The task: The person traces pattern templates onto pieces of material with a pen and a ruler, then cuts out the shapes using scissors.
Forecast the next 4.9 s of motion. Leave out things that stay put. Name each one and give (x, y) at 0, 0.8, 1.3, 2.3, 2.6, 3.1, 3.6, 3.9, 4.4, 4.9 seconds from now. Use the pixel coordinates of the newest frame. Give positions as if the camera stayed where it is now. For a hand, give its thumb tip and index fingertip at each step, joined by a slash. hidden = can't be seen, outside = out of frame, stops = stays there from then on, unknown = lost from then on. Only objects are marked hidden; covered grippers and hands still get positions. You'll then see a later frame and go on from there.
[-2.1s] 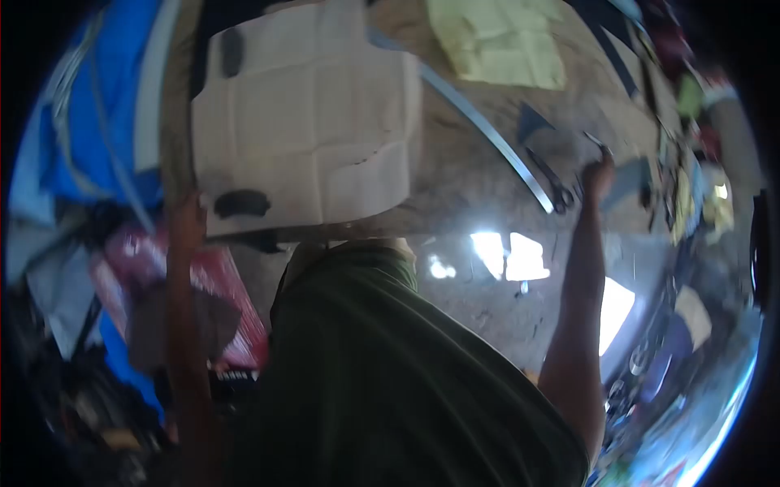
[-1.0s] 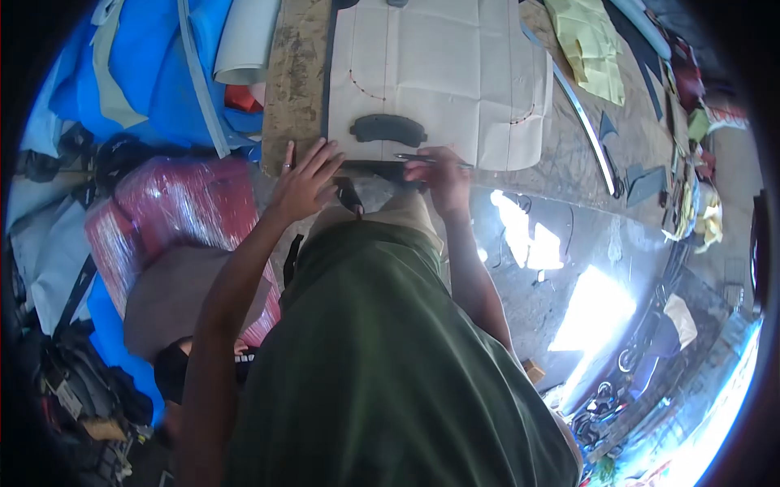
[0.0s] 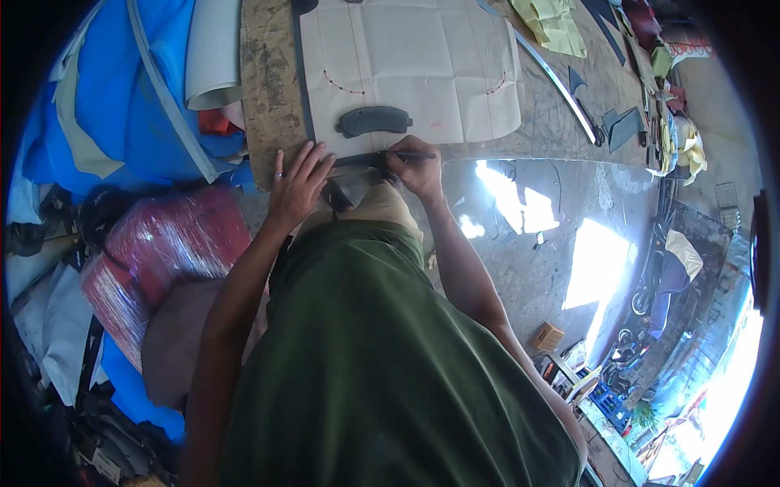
black pen: (409, 153) (401, 87) (400, 86) (377, 70) (374, 68) (367, 64) (361, 64) (359, 63) (357, 58) (359, 54)
left hand: (324, 181)/(332, 156) (315, 155)/(324, 126) unknown
right hand: (392, 159)/(391, 154) (382, 89)/(383, 89) (383, 90)/(382, 88) (364, 75)/(362, 74) (362, 79)/(360, 77) (357, 75)/(353, 73) (350, 73)/(343, 71) (347, 69)/(343, 67) (342, 62)/(338, 61) (341, 58)/(338, 56)

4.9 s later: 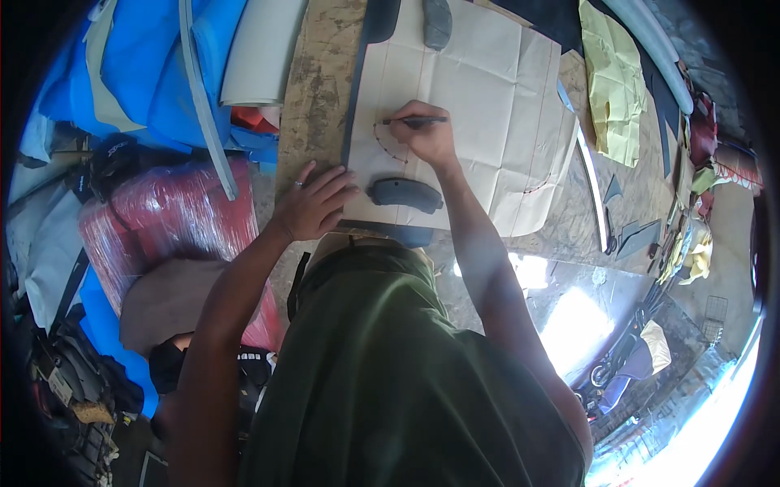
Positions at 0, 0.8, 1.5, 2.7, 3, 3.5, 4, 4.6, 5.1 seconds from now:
black pen: (417, 119) (424, 41) (532, 159) (591, 201) stops
black scissors: (611, 234) (611, 234) (611, 234) (609, 232) (626, 251) (495, 133) (308, 51) (318, 38) (322, 36)
black sheet of material: (380, 21) (380, 21) (380, 21) (380, 21) (380, 21) (380, 21) outside stops
left hand: (339, 213)/(355, 187) (339, 212)/(356, 186) (342, 220)/(361, 194) (334, 150)/(320, 130) (339, 25)/(341, 28) (369, 10)/(370, 21) (368, 25)/(358, 28) stops
right hand: (398, 126)/(394, 123) (407, 39)/(406, 38) (531, 153)/(547, 143) (615, 247)/(616, 244) (622, 264)/(621, 263) (451, 153)/(478, 145) (268, 58)/(311, 51) (278, 35)/(322, 41) (282, 31)/(323, 40)

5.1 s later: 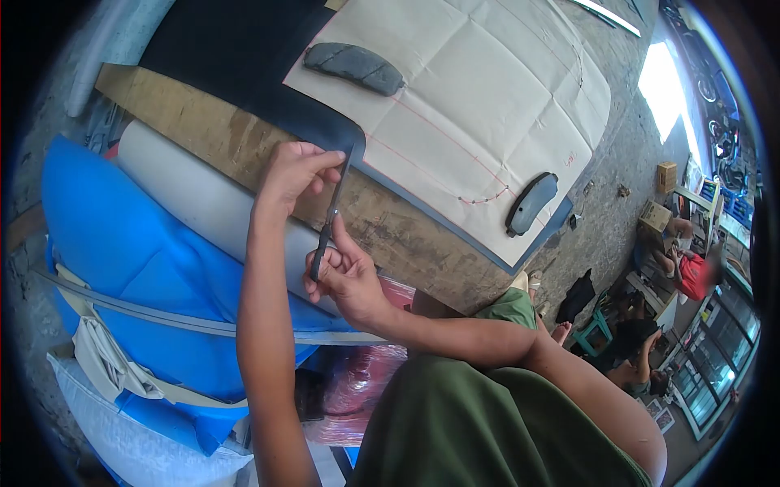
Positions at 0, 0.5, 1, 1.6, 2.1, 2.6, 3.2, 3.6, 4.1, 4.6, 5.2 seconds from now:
black scissors: (331, 215) (344, 205) (358, 195) (361, 185) (363, 181) (359, 177) (358, 174) (424, 255) (613, 225) (625, 173) (609, 177)
black sheet of material: (244, 61) (244, 52) (243, 49) (244, 49) (246, 47) (246, 46) (247, 45) (272, 47) (297, 79) (297, 79) (543, 208)
left hand: (338, 158)/(336, 167) (337, 154)/(333, 166) (337, 158)/(334, 166) (337, 158)/(335, 167) (309, 141)/(304, 152) (327, 120)/(335, 111) (327, 123)/(337, 106) (318, 145)/(337, 128) (484, 259)/(484, 242) (557, 245)/(549, 242) (573, 222)/(574, 219)
right hand: (315, 268)/(333, 212) (327, 259)/(343, 206) (344, 252)/(352, 199) (349, 245)/(356, 195) (356, 246)/(360, 200) (356, 243)/(359, 196) (349, 236)/(356, 188) (404, 294)/(391, 240) (625, 256)/(608, 220) (651, 172)/(630, 176) (628, 150)/(605, 159)

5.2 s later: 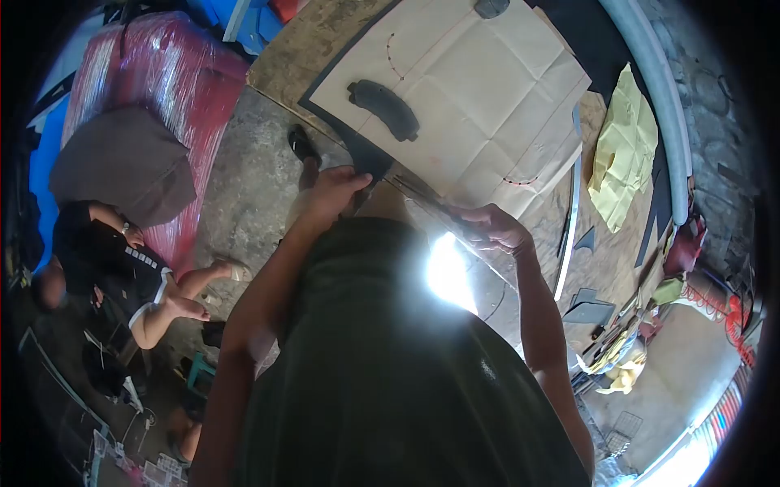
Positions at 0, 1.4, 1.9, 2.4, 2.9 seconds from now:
black scissors: (436, 205) (410, 177) (392, 163) (378, 149) (363, 141)
right hand: (470, 235)/(448, 209) (433, 208)/(413, 182) (427, 201)/(401, 171) (417, 192)/(390, 161) (402, 181)/(375, 150)

